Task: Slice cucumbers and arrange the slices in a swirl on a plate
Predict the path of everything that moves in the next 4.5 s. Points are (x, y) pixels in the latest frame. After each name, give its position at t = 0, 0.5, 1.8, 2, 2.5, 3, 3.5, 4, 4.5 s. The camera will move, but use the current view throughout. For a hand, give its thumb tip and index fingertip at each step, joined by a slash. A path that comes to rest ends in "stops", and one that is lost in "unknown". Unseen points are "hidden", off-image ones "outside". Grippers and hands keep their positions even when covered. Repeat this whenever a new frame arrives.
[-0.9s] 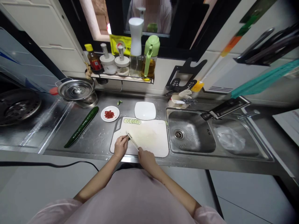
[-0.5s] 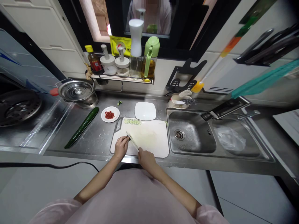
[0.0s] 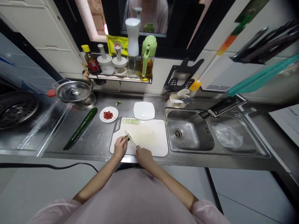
kitchen knife with black handle: (132, 141) (133, 141) (132, 140) (133, 138) (141, 137) (149, 131) (152, 138) (155, 142) (158, 141)
thin cucumber slice: hidden hidden hidden hidden hidden (144, 126) (144, 133) (141, 127) (141, 123)
left hand: (126, 140)/(129, 137) (126, 140)/(129, 137) (127, 140)/(129, 136) (127, 140)/(129, 136) (127, 140)/(128, 135) (131, 134)/(131, 129) (142, 132)/(143, 130) (139, 128)/(140, 127) (139, 123)/(139, 122)
right hand: (138, 151)/(138, 151) (138, 150)/(138, 149) (137, 146)/(137, 146) (137, 145)/(138, 146) (144, 144)/(145, 142) (155, 139)/(155, 134) (157, 145)/(156, 138) (162, 151)/(161, 146) (164, 149)/(163, 145)

